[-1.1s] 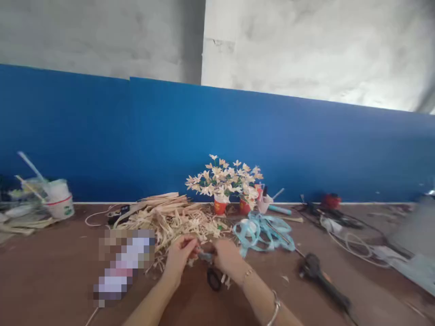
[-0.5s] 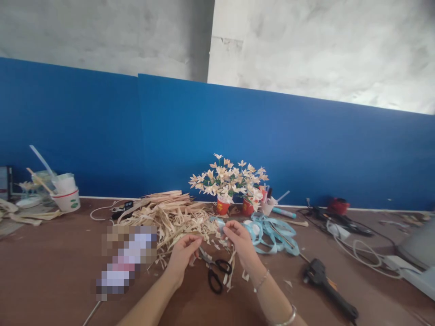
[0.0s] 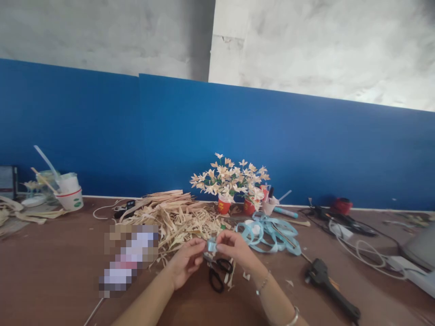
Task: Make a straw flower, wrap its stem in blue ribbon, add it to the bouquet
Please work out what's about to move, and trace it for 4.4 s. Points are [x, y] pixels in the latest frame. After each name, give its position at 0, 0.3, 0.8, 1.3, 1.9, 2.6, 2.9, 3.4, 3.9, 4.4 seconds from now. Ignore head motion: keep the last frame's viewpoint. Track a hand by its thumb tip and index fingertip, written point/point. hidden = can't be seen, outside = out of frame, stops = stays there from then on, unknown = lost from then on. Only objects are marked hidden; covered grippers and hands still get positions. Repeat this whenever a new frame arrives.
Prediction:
short strip of light blue ribbon: [212, 246] [206, 243] [215, 263] [215, 263] [218, 259] [212, 256] [215, 258] [212, 258] stops
left hand: [206, 244]/[204, 247] [201, 237]/[204, 240] [208, 244]/[206, 248] [209, 245]/[207, 249] [206, 246]/[203, 250] [206, 241]/[203, 246] [208, 243]/[205, 248] [212, 249]/[206, 254] [214, 252]/[209, 255] [211, 247]/[207, 251]
right hand: [216, 247]/[219, 246] [217, 248]/[218, 247] [213, 243]/[210, 238] [210, 252]/[209, 244] [216, 254]/[209, 247] [208, 246]/[211, 248] [212, 239]/[214, 241] [212, 238]/[217, 242] [212, 238]/[217, 241] [215, 234]/[215, 241]

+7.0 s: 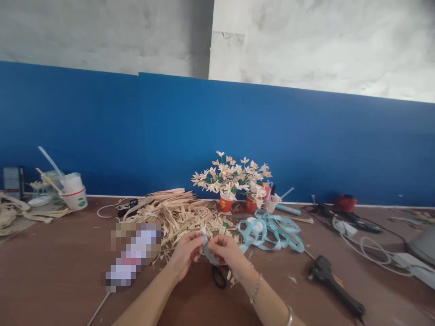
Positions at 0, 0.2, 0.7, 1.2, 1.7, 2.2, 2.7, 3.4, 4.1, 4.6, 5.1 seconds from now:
short strip of light blue ribbon: [209, 254] [209, 253] [209, 252] [207, 251] [206, 249] [207, 249] [206, 248] [207, 249] [206, 248] [203, 240] [205, 245]

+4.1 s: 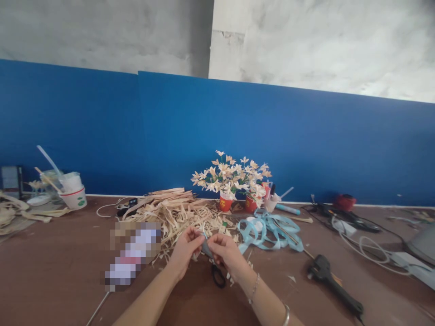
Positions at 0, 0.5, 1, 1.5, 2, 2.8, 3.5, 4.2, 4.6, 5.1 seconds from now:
short strip of light blue ribbon: [206, 247] [202, 240] [204, 244] [207, 251] [210, 255] [207, 254] [210, 256] [210, 253] [210, 249] [208, 249]
straw flower on a thin stem: [203, 233] [204, 233] [206, 231] [215, 241] [219, 242] [218, 243] stops
left hand: [206, 236]/[200, 237] [200, 239]/[204, 237] [202, 239]/[207, 238] [208, 238]/[208, 242] [207, 239]/[208, 243] [206, 238]/[207, 244] [211, 240]/[211, 239] [210, 244]/[210, 248] stops
right hand: [207, 242]/[210, 246] [206, 244]/[208, 249] [207, 240]/[208, 248] [214, 244]/[209, 237] [214, 243]/[214, 245] [213, 244]/[212, 238] [216, 241]/[213, 241] [213, 250]/[212, 251] [215, 248]/[211, 243] [216, 246]/[212, 245]

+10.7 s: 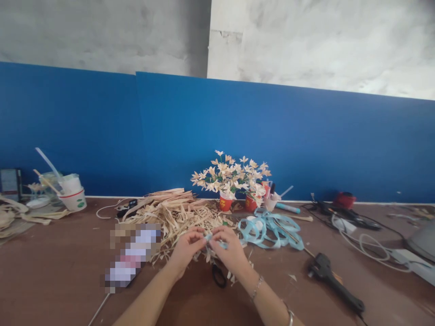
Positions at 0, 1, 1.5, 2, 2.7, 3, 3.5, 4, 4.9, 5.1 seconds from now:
black hot glue gun: [330, 278] [330, 278] [330, 278] [336, 280] [348, 262] [259, 248] [230, 249] stops
short strip of light blue ribbon: [209, 239] [212, 246] [212, 241] [222, 245] [223, 246] [222, 246] [213, 243] stops
left hand: [209, 240]/[207, 245] [211, 246]/[209, 251] [206, 243]/[206, 247] [208, 245]/[208, 250] [209, 244]/[209, 251] [210, 246]/[210, 254] [209, 246]/[208, 250] stops
right hand: [211, 241]/[211, 245] [213, 239]/[212, 245] [217, 244]/[218, 251] [332, 280]/[325, 274] [331, 260]/[332, 257] [252, 249]/[253, 251] [228, 253]/[227, 256] stops

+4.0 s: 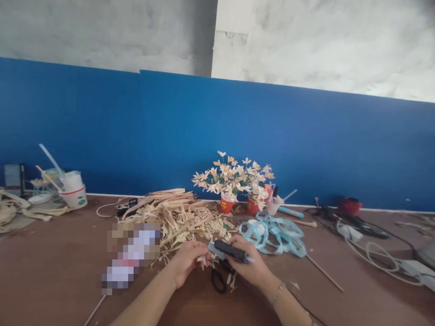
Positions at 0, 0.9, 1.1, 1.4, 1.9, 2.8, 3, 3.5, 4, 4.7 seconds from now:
black hot glue gun: [232, 252] [232, 253] [232, 252] [231, 254] [231, 257] [277, 240] [318, 262] [325, 281] stops
left hand: [209, 250]/[208, 254] [209, 250]/[208, 253] [210, 250]/[207, 254] [210, 249]/[208, 253] [209, 250]/[207, 254] [206, 240]/[204, 251] [209, 241]/[206, 254] [212, 249]/[211, 258] [211, 252]/[211, 254] [208, 251]/[208, 256]
right hand: [230, 255]/[228, 258] [230, 257]/[228, 258] [231, 257]/[230, 259] [231, 259]/[227, 259] [231, 260]/[228, 262] [265, 251]/[262, 236] [310, 263]/[317, 261] [237, 247]/[229, 238] [213, 249]/[212, 253] [212, 251]/[211, 252]

